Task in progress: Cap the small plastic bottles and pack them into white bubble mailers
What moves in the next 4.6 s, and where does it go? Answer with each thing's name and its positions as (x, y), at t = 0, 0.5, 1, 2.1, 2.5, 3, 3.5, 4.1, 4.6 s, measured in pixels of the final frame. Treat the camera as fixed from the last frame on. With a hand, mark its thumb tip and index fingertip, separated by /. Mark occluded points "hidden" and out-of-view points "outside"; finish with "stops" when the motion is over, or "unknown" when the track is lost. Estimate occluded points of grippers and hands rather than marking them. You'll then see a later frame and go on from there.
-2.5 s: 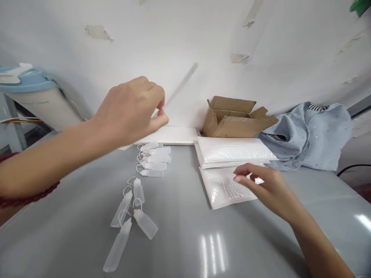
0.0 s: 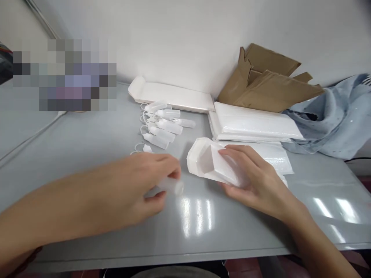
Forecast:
white bubble mailer: (235, 166) (247, 174) (258, 176) (256, 189) (257, 183) (261, 183) (265, 191) (266, 196) (258, 190)
small translucent plastic bottle: hidden (179, 137) (190, 148) hidden hidden hidden hidden hidden hidden
small translucent plastic bottle: (148, 150) hidden hidden hidden (174, 149) (201, 160) (203, 170) hidden hidden
small translucent plastic bottle: (127, 168) (127, 168) (127, 168) (127, 168) (127, 168) (127, 168) (127, 168) (127, 168) (135, 164)
right hand: (225, 180)/(220, 154) (229, 182)/(223, 157) (232, 177)/(231, 153) (229, 188)/(223, 165) (227, 183)/(225, 145) (234, 185)/(235, 144) (236, 194)/(231, 154) (234, 197)/(226, 162) (232, 190)/(225, 156)

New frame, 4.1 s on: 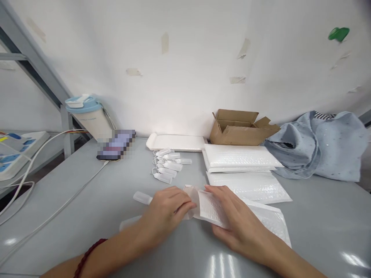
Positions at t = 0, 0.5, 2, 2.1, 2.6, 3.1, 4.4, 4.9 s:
white bubble mailer: (238, 215) (233, 211) (236, 214) (236, 213) (237, 212) (236, 211) (239, 221) (238, 226)
small translucent plastic bottle: (143, 198) (149, 195) (193, 201) (193, 199) (192, 197) hidden hidden hidden
left hand: (192, 201)/(192, 211) (156, 195)/(162, 193) (188, 197)/(195, 202) (188, 198)/(195, 201) (185, 197)/(188, 203) unknown
right hand: (221, 221)/(204, 189) (220, 215)/(206, 185) (221, 219)/(205, 189) (221, 219)/(205, 189) (221, 215)/(207, 186) (223, 216)/(207, 188) (222, 228)/(199, 204) (216, 235)/(192, 207)

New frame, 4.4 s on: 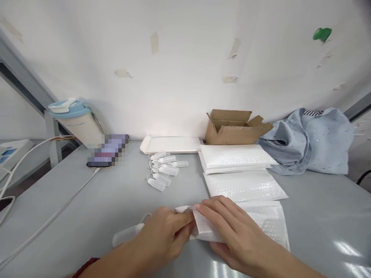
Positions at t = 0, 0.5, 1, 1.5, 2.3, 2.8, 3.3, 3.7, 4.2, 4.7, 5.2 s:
white bubble mailer: (238, 224) (237, 229) (238, 229) (241, 225) (237, 214) (231, 208) (291, 222) (221, 216) (231, 209) (236, 220) (230, 211)
left hand: (185, 223)/(188, 239) (186, 231)/(187, 243) (189, 230)/(191, 242) (189, 215)/(194, 220) (192, 205)/(187, 199) (183, 220)/(196, 224) (185, 221)/(198, 215) (193, 219)/(190, 248) (196, 199)/(198, 224) (201, 204)/(197, 227) (196, 202)/(190, 219)
right hand: (222, 232)/(197, 209) (215, 240)/(190, 212) (215, 240)/(190, 210) (217, 232)/(195, 201) (227, 222)/(214, 193) (235, 198)/(238, 162) (262, 200)/(257, 155) (237, 212)/(215, 179) (210, 220)/(197, 194) (200, 236)/(195, 217) (210, 227)/(192, 210)

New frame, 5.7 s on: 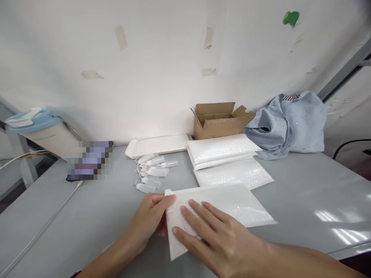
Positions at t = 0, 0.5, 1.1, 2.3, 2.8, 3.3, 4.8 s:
white bubble mailer: (217, 214) (233, 206) (251, 193) (232, 180) (234, 178) (233, 176) (235, 173)
white bubble mailer: (158, 145) (158, 145) (158, 145) (158, 145) (158, 145) (158, 145) (177, 178)
left hand: (179, 196)/(169, 219) (178, 207)/(200, 192) (228, 188)/(230, 199) (216, 180)/(214, 208) (209, 183)/(206, 199) (196, 178)/(191, 190) (160, 199)/(168, 197)
right hand: (195, 247)/(176, 230) (211, 214)/(197, 203) (251, 165)/(258, 168) (253, 182)/(233, 172) (231, 176)/(223, 165) (234, 173)/(224, 163) (210, 226)/(219, 178)

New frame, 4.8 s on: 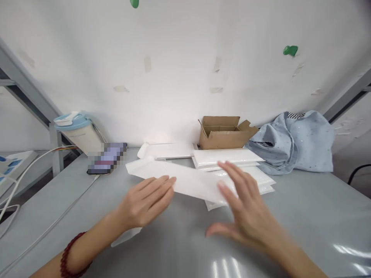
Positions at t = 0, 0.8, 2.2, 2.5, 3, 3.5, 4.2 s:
white bubble mailer: (183, 180) (196, 213) (198, 228) (198, 227) stops
small translucent plastic bottle: (126, 236) hidden (137, 215) (144, 189) (163, 207) hidden hidden
left hand: (167, 195)/(173, 194) (158, 187)/(162, 177) (137, 212)/(137, 215) (145, 180)/(140, 179) (170, 206)/(167, 213) (166, 212)/(167, 227) (150, 174)/(151, 178)
right hand: (209, 225)/(218, 180) (214, 242)/(195, 201) (198, 242)/(189, 214) (197, 236)/(191, 211) (200, 234)/(194, 210) stops

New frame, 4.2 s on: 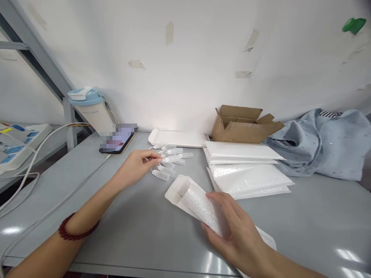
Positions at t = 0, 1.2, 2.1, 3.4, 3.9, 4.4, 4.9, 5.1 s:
white bubble mailer: (214, 218) (213, 217) (215, 217) (223, 227) (223, 228) (215, 229) (205, 228) (203, 232)
left hand: (162, 159)/(162, 163) (154, 176)/(155, 181) (153, 163)/(152, 167) (178, 201)/(178, 213) (182, 198)/(174, 220) (183, 189)/(171, 196) (191, 189)/(193, 190) (194, 198)/(201, 191)
right hand: (210, 223)/(207, 198) (210, 222)/(205, 197) (210, 220)/(206, 196) (208, 227)/(200, 202) (203, 228)/(194, 202) (207, 215)/(207, 185) (203, 203)/(203, 185) (207, 199)/(207, 180)

